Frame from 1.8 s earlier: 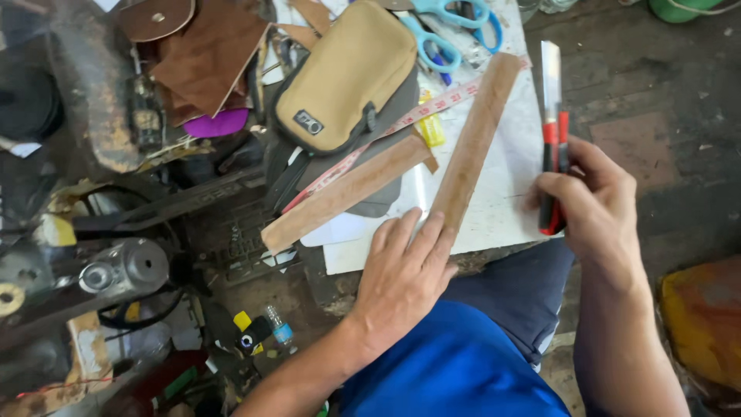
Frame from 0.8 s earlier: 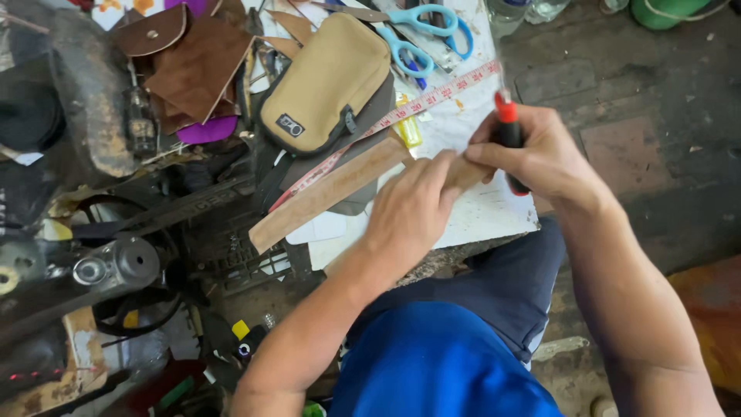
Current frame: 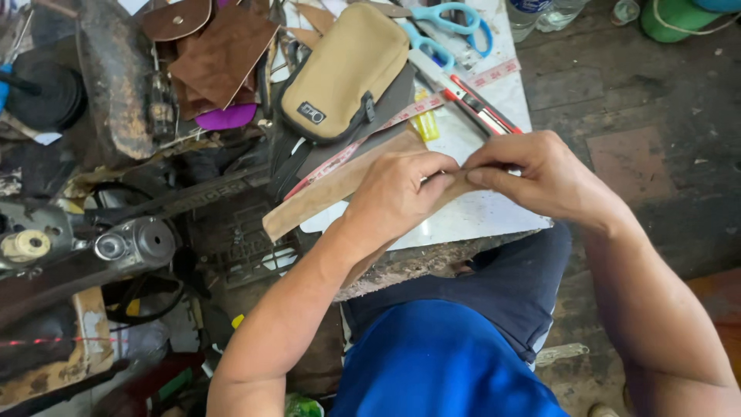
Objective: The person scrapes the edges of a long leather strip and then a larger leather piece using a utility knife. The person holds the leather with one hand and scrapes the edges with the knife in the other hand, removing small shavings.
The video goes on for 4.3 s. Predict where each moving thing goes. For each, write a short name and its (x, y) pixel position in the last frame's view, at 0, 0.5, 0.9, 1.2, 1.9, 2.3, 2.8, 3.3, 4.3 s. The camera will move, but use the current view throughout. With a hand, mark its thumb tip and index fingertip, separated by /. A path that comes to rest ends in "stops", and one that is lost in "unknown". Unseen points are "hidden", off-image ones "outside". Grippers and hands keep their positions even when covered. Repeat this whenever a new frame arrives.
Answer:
long tan leather strip: (449, 191) (461, 208) (443, 216) (462, 208) (491, 203) (471, 209) (462, 211) (426, 197) (453, 217)
long tan leather strip: (338, 183) (338, 183) (338, 183) (338, 183) (338, 183) (338, 183) (338, 183) (362, 178) (404, 197)
left hand: (450, 177)/(458, 173) (426, 210)/(424, 212) (385, 217)/(375, 222) (454, 247)/(448, 218) (486, 222)/(486, 218) (431, 238)/(426, 241) (381, 250)/(367, 253) (366, 193)/(349, 163) (404, 226)/(400, 225)
right hand: (471, 176)/(465, 178) (527, 194)/(527, 185) (528, 191)/(529, 186) (528, 190)/(524, 186) (525, 193)/(536, 200) (555, 171)/(561, 182) (549, 187)/(554, 195) (493, 173)/(499, 156) (536, 196)/(531, 187)

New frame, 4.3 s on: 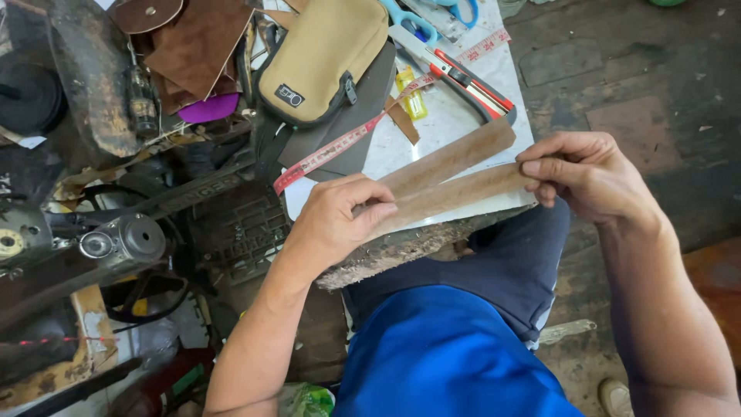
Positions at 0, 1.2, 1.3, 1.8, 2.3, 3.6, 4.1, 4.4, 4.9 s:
red and black utility knife: (463, 81) (463, 81) (463, 81) (587, 64) (606, 175) (586, 204) (589, 192) (590, 189) (583, 172)
long tan leather strip: (446, 196) (461, 157) (457, 154) (469, 157) (525, 136) (531, 121) (535, 114) stops
left hand: (395, 207)/(391, 206) (444, 218)/(461, 215) (436, 224)/(450, 217) (477, 220)/(470, 220) (515, 194)/(525, 196) (545, 191)/(533, 204) (541, 191)/(535, 204) (541, 188)/(530, 213) (533, 190)/(526, 214)
right hand: (529, 169)/(524, 160) (453, 106)/(460, 57) (454, 104)/(450, 49) (554, 89)/(562, 68) (577, 206)/(591, 186) (564, 228)/(598, 247) (561, 221)/(598, 237) (562, 220)/(604, 245) (555, 205)/(595, 227)

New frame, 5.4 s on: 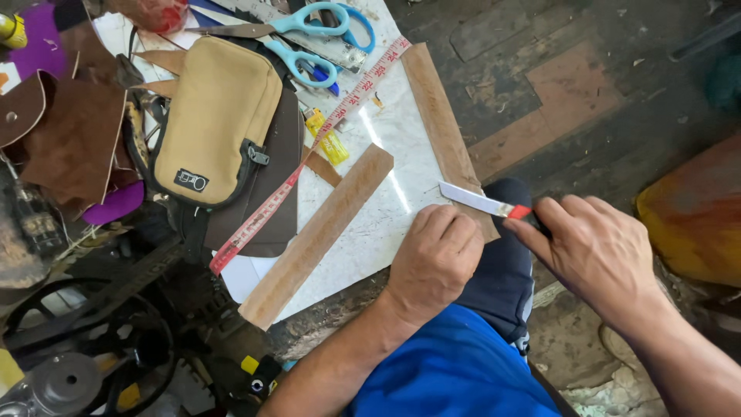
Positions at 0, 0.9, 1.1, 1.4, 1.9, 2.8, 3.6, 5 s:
red and black utility knife: (518, 212) (507, 200) (500, 187) (509, 193) (512, 200) (506, 196) (498, 180) (510, 202)
long tan leather strip: (447, 139) (446, 140) (446, 141) (446, 148) (450, 151) (446, 148) (443, 146) (453, 172)
left hand: (465, 221)/(467, 250) (465, 222)/(466, 249) (465, 222)/(466, 250) (469, 223)/(468, 247) (477, 222)/(476, 236) (474, 218)/(473, 241) (470, 221)/(471, 245) (472, 217)/(474, 222)
right hand: (509, 222)/(554, 234) (500, 208)/(544, 223) (491, 194)/(538, 208) (501, 203)/(548, 212) (505, 208)/(549, 221) (501, 209)/(545, 213) (494, 190)/(536, 195) (505, 213)/(552, 221)

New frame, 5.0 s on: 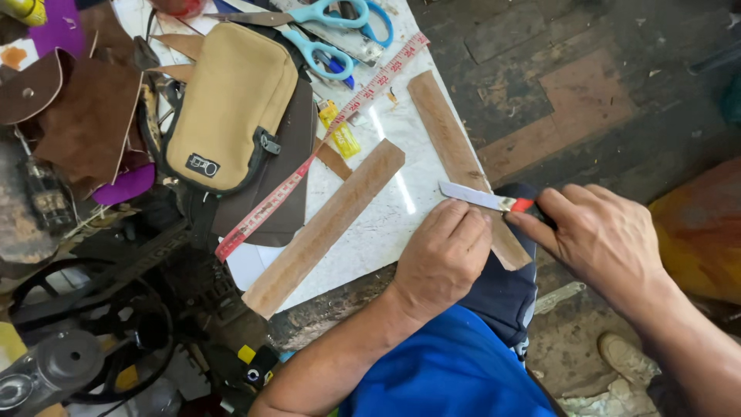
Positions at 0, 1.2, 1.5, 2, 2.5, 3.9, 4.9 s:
red and black utility knife: (520, 205) (513, 187) (512, 182) (512, 188) (510, 157) (501, 169) (504, 112)
long tan leather strip: (465, 170) (466, 168) (463, 165) (463, 168) (467, 173) (477, 194) (481, 205)
left hand: (482, 216)/(484, 222) (483, 213)/(481, 229) (477, 212)/(478, 236) (477, 222)/(474, 245) (478, 218)/(475, 239) (475, 216)/(480, 201) (477, 217)/(478, 215)
right hand: (514, 215)/(561, 225) (505, 198)/(554, 206) (505, 194)/(552, 199) (505, 198)/(554, 207) (502, 166)/(552, 173) (493, 180)/(542, 185) (496, 123)/(543, 131)

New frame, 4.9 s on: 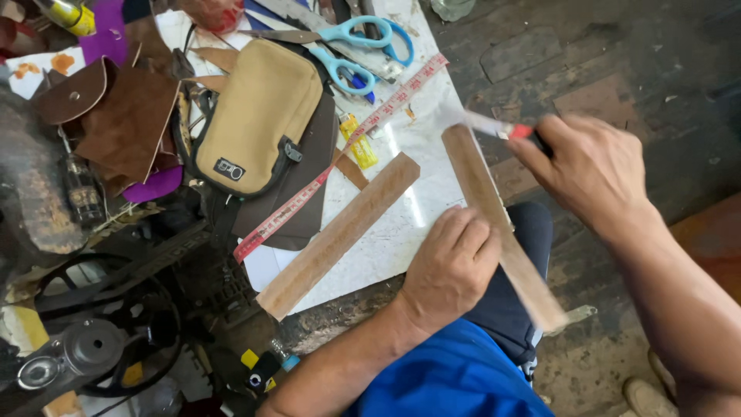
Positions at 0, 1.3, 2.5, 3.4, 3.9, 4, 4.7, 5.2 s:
red and black utility knife: (520, 132) (521, 183) (499, 160) (520, 183) (503, 166) (511, 173) (499, 145) (508, 156)
left hand: (491, 232)/(493, 230) (487, 228)/(499, 209) stops
right hand: (512, 142)/(558, 152) (513, 191)/(559, 200) (493, 169)/(538, 174) (511, 194)/(560, 196) (495, 174)/(541, 178) (501, 183)/(550, 189) (490, 155)/(539, 162) (501, 164)/(549, 175)

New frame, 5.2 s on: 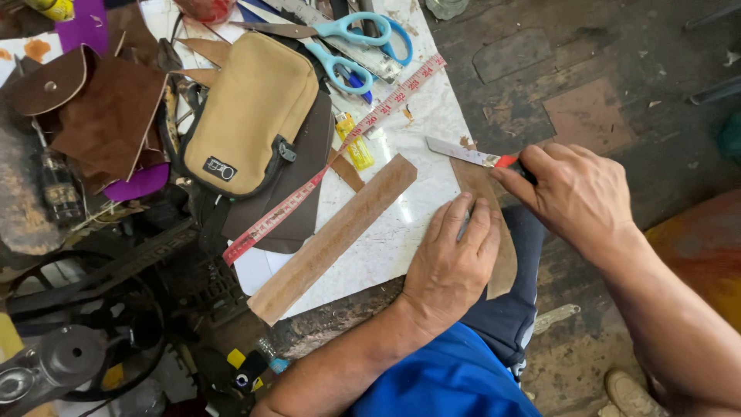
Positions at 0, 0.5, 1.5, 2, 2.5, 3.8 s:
red and black utility knife: (505, 161) (509, 161) (518, 179) (551, 164) (614, 194) (487, 137)
long tan leather strip: (500, 222) (497, 217) (493, 230) (493, 241) (529, 257) (352, 251)
left hand: (484, 232)/(494, 211) (485, 231)/(491, 217) (481, 232)/(490, 219) (485, 239)/(492, 224) (496, 256)/(511, 232) (276, 330)/(287, 290)
right hand: (498, 168)/(544, 181) (502, 171)/(547, 177) (509, 191)/(557, 201) (545, 166)/(536, 203) (541, 224)/(561, 229) (441, 173)/(454, 161)

